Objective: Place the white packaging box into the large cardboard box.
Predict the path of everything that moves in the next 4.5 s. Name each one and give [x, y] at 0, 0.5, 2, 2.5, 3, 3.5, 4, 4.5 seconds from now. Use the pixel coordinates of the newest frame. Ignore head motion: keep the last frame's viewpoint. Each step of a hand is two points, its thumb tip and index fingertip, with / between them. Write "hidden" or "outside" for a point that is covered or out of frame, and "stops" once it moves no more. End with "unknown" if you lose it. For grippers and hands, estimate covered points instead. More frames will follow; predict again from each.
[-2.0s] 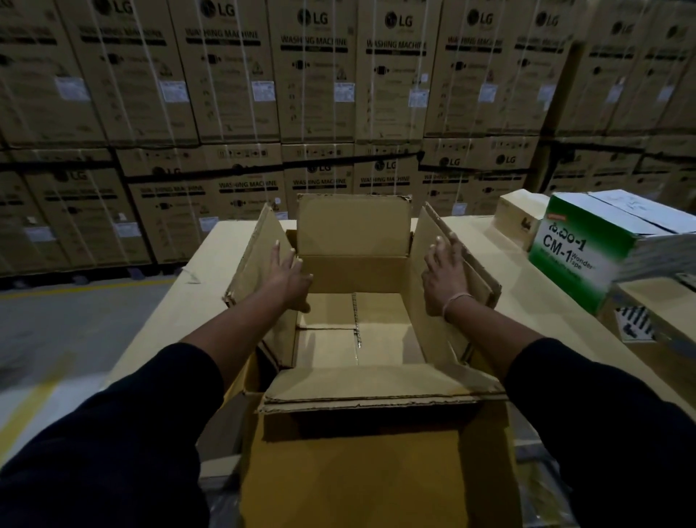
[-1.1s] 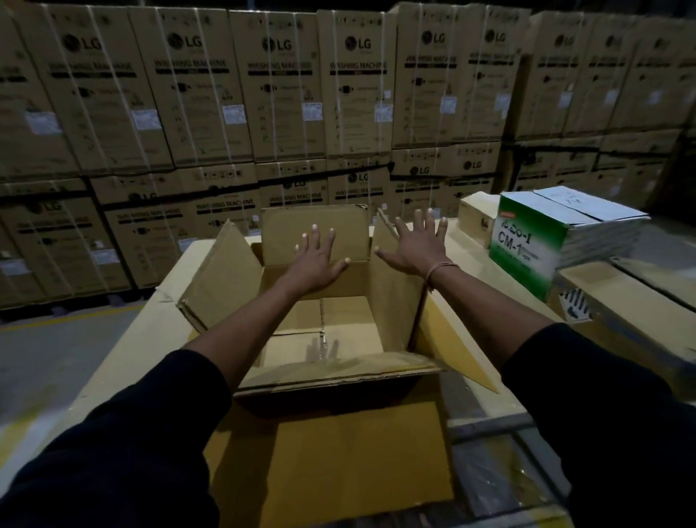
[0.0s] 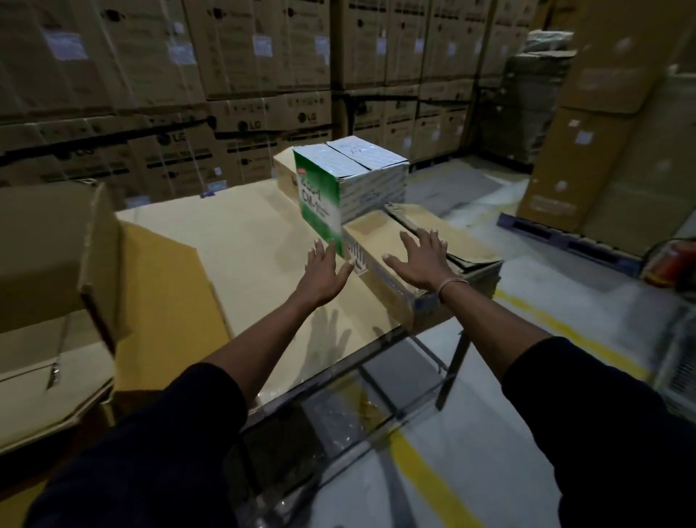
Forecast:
flat brown cardboard box: [419, 261] [419, 261] [373, 296] [293, 224] [205, 75] [40, 21] outside [2, 284]
left hand: [352, 261]/[333, 241] [386, 240]/[368, 228] [385, 270]/[335, 264] [288, 212]/[210, 183] [170, 68]/outside outside outside outside
right hand: [387, 256]/[405, 233] [407, 236]/[424, 222] [399, 265]/[408, 239] [310, 201]/[343, 155] [200, 59]/outside [0, 6]/outside outside outside

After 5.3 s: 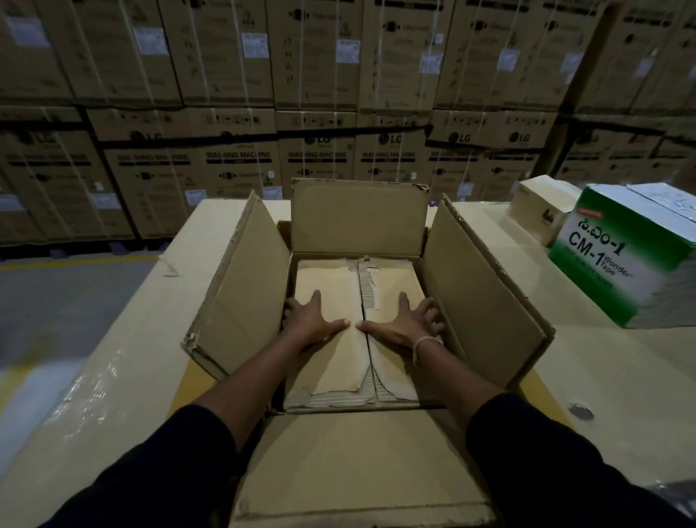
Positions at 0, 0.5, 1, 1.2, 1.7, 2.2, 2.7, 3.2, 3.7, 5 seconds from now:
flat brown cardboard box: [362, 332] [368, 330] [364, 326] [358, 326] [369, 327] [369, 346] [359, 341] [363, 348] [358, 338] [361, 329]
left hand: [351, 321]/[313, 290] [384, 337]/[386, 310] [327, 288]/[329, 262] [276, 309]/[275, 280] [290, 290]/[283, 281] [350, 316]/[349, 261] [352, 229]/[357, 216] [352, 253]/[365, 219] [336, 276]/[351, 240] [330, 338]/[338, 289]
right hand: [357, 324]/[406, 294] [416, 276]/[418, 271] [441, 309]/[431, 303] [414, 318]/[416, 315] [411, 290]/[418, 312] [451, 423]/[430, 346] [444, 422]/[416, 346] [448, 427]/[417, 357] [414, 380]/[411, 317] [414, 341]/[424, 289]

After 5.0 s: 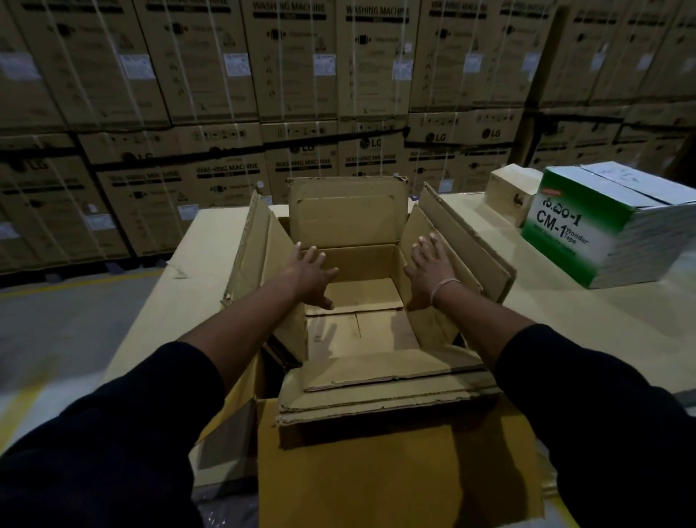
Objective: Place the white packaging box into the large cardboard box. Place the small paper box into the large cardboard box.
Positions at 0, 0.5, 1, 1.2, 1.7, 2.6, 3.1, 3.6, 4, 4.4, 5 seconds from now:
flat brown cardboard box: [359, 307] [350, 282] stops
white and green packaging box: [607, 223] [607, 223] [607, 223] [607, 223] [607, 223] [607, 223] [597, 223] [586, 232] [578, 201] [643, 90] outside
left hand: [333, 304]/[336, 265] [395, 257]/[377, 214] [556, 249]/[530, 205] [628, 261]/[598, 219] [649, 229]/[622, 203] [630, 182]/[603, 169] [640, 181]/[594, 179] [633, 201]/[593, 185] [634, 183]/[598, 159] outside/[675, 74] [627, 73]/outside
right hand: [404, 302]/[408, 259] [422, 248]/[442, 209] [624, 236]/[630, 220] outside outside [671, 172]/[673, 168] [661, 183]/[659, 177] [655, 198]/[649, 178] [663, 180]/[658, 153] outside [653, 68]/outside

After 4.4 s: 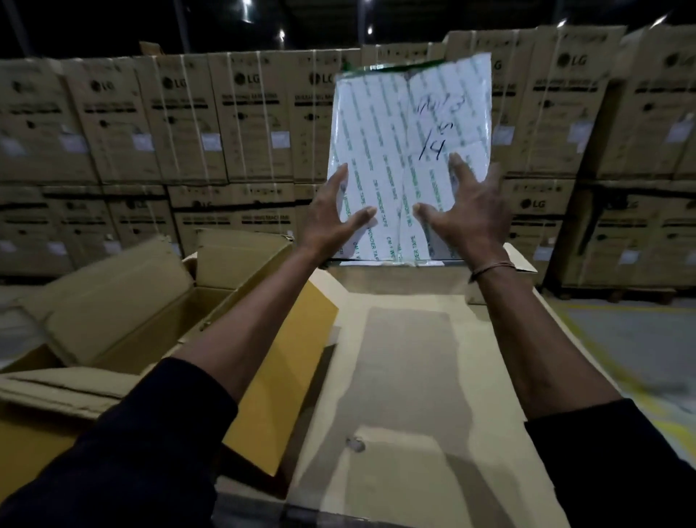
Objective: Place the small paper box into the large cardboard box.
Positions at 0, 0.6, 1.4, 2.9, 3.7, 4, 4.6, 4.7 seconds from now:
white and green packaging box: [409, 174] [289, 105] [147, 131] [185, 312] [177, 310] [182, 310] [185, 312] [175, 311]
left hand: [373, 208]/[344, 165] [260, 165]/[221, 112] [115, 151]/[89, 105] [136, 298]/[141, 267] [135, 287]/[143, 269] [147, 295]/[168, 280] [142, 266]/[147, 273] [114, 237]/[127, 248]
right hand: [415, 203]/[456, 153] [298, 161]/[335, 113] [143, 147]/[181, 109] [155, 296]/[198, 275] [137, 272]/[161, 283] [209, 234]/[222, 234] [209, 310]/[231, 289] [204, 314]/[229, 292]

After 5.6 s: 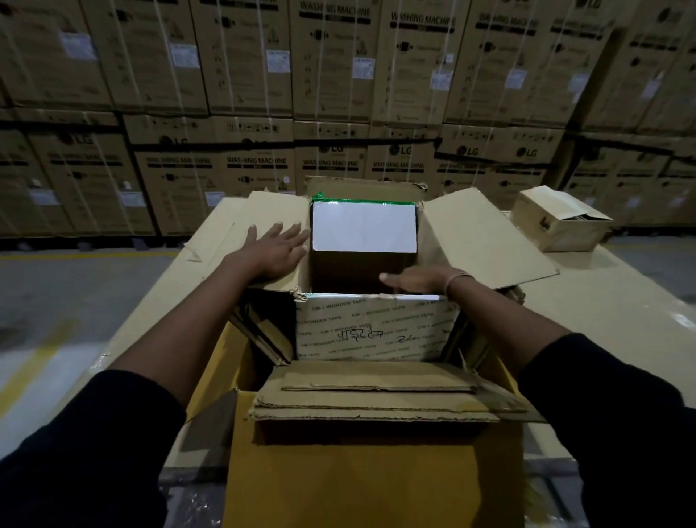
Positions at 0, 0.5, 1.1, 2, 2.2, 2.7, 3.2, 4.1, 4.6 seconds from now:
white and green packaging box: [370, 281] [370, 287] [370, 288] [361, 275] [362, 276] [371, 277] [387, 275] [462, 268] [462, 268]
left hand: [302, 245]/[307, 228] [301, 243]/[302, 226] [311, 239]/[306, 217] [308, 235]/[301, 210] [307, 237]/[301, 211] [310, 236]/[303, 212] [337, 245]/[321, 222] [675, 310]/[651, 273] [638, 296]/[616, 273]
right hand: [379, 276]/[391, 289] [417, 222]/[415, 254] [373, 289]/[377, 303] [354, 205]/[370, 168] [356, 227]/[370, 189] [386, 246]/[395, 206] [446, 256]/[461, 234] outside outside

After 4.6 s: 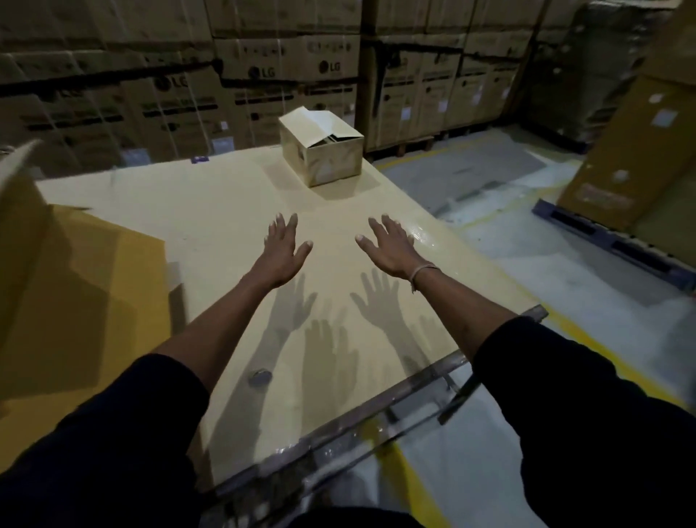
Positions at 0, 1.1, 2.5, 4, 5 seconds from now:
small tan paper box: [321, 145] [321, 145] [332, 190] outside outside
left hand: [309, 243]/[293, 218] [328, 149]/[314, 139] [338, 180]/[310, 173] outside outside
right hand: [359, 237]/[373, 220] [347, 132]/[349, 127] [343, 175]/[346, 163] outside outside

